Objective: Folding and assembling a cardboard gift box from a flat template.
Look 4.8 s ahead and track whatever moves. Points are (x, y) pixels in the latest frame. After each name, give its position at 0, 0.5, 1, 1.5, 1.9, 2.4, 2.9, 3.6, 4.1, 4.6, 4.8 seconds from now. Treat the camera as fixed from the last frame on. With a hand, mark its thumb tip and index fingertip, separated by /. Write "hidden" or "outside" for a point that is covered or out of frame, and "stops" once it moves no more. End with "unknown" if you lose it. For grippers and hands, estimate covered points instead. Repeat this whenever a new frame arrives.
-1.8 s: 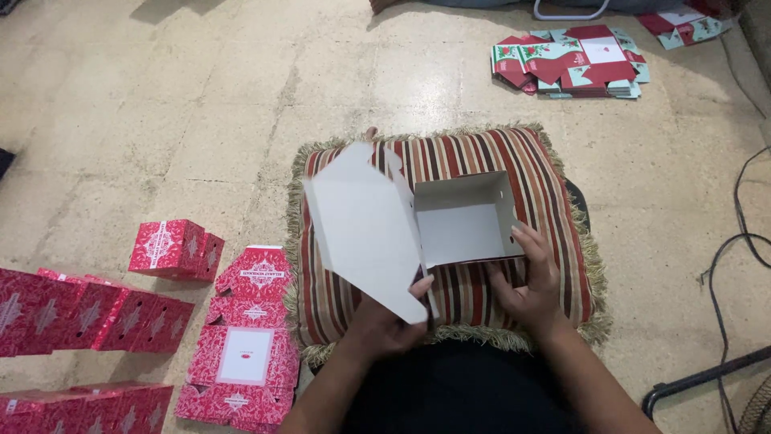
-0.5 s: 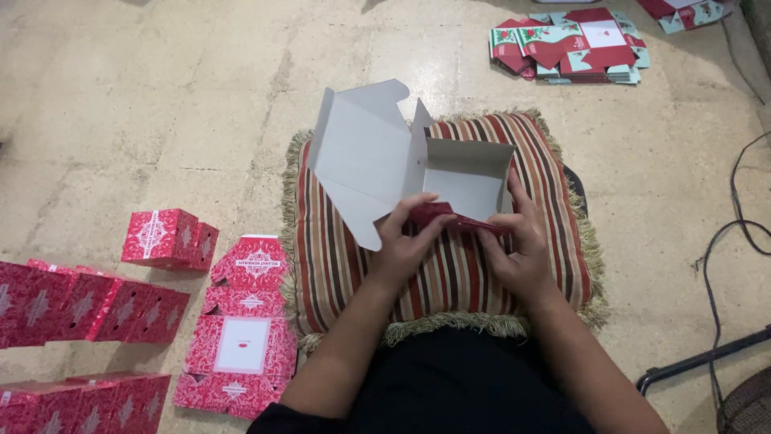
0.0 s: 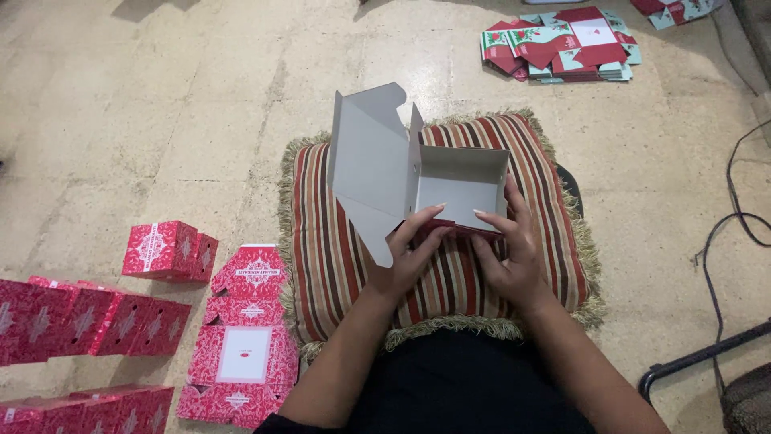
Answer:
red patterned cardboard gift box with grey interior: (428, 187) (442, 195) (433, 197) (453, 200) (441, 172) (441, 200) (415, 164) (417, 155) stops
left hand: (452, 227)/(444, 201) (460, 248)/(455, 216) (410, 233)/(411, 234) (410, 222)/(425, 226) (400, 157)/(411, 141) (392, 163)/(407, 171) (347, 154)/(368, 158) (394, 164)/(383, 150) (420, 180)/(401, 164) (435, 186)/(401, 149) (429, 184)/(409, 157)
right hand: (475, 236)/(478, 216) (460, 246)/(480, 206) (551, 288)/(556, 199) (561, 157)/(538, 134) (509, 119)/(515, 119) (503, 153)/(497, 158) (529, 155)/(510, 134) (448, 209)/(496, 133) (445, 213)/(486, 140) (446, 214)/(477, 146) (446, 214)/(477, 146)

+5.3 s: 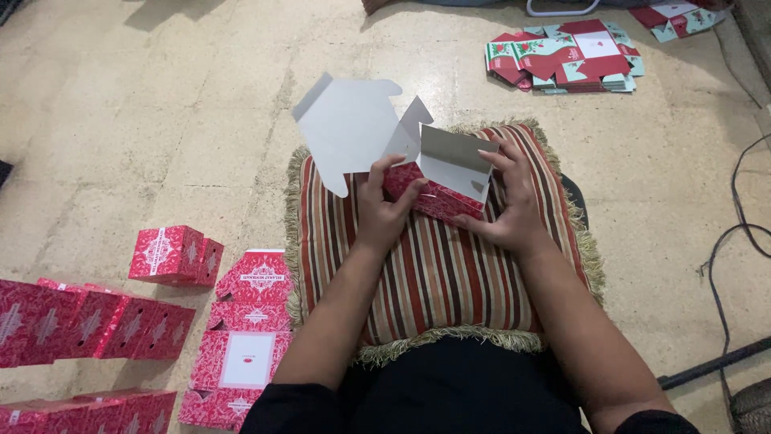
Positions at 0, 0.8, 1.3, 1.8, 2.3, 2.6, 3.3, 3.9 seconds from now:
red patterned cardboard gift box with grey interior: (419, 163) (422, 162) (423, 165) (425, 170) (435, 172) (441, 179) stops
left hand: (429, 181)/(410, 159) (413, 186)/(419, 182) (408, 178)/(422, 185) (427, 190)/(430, 183) (401, 186)/(408, 195) (409, 193)/(411, 204) (414, 195)/(412, 201) (412, 187)/(419, 192)
right hand: (452, 222)/(483, 155) (457, 221)/(488, 154) (451, 224)/(482, 158) (445, 242)/(479, 162) (522, 208)/(506, 159) (532, 180)/(528, 138) (503, 169)/(505, 171) (489, 187)/(495, 165)

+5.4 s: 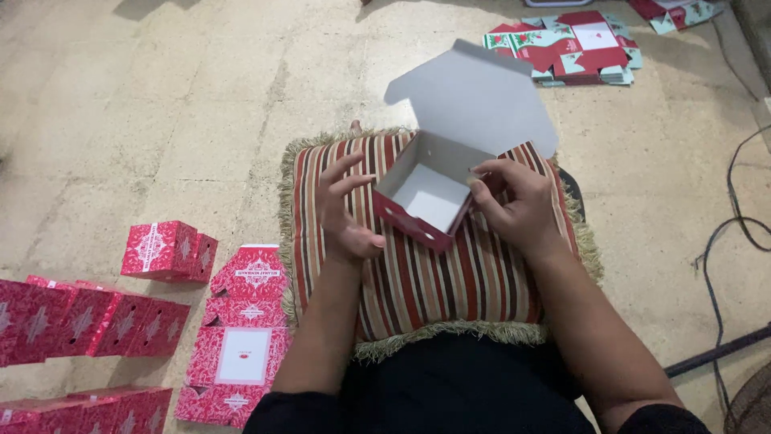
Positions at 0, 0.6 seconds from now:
left hand: (394, 253)/(373, 179) (422, 206)/(416, 210)
right hand: (472, 178)/(473, 172) (461, 187)/(456, 170)

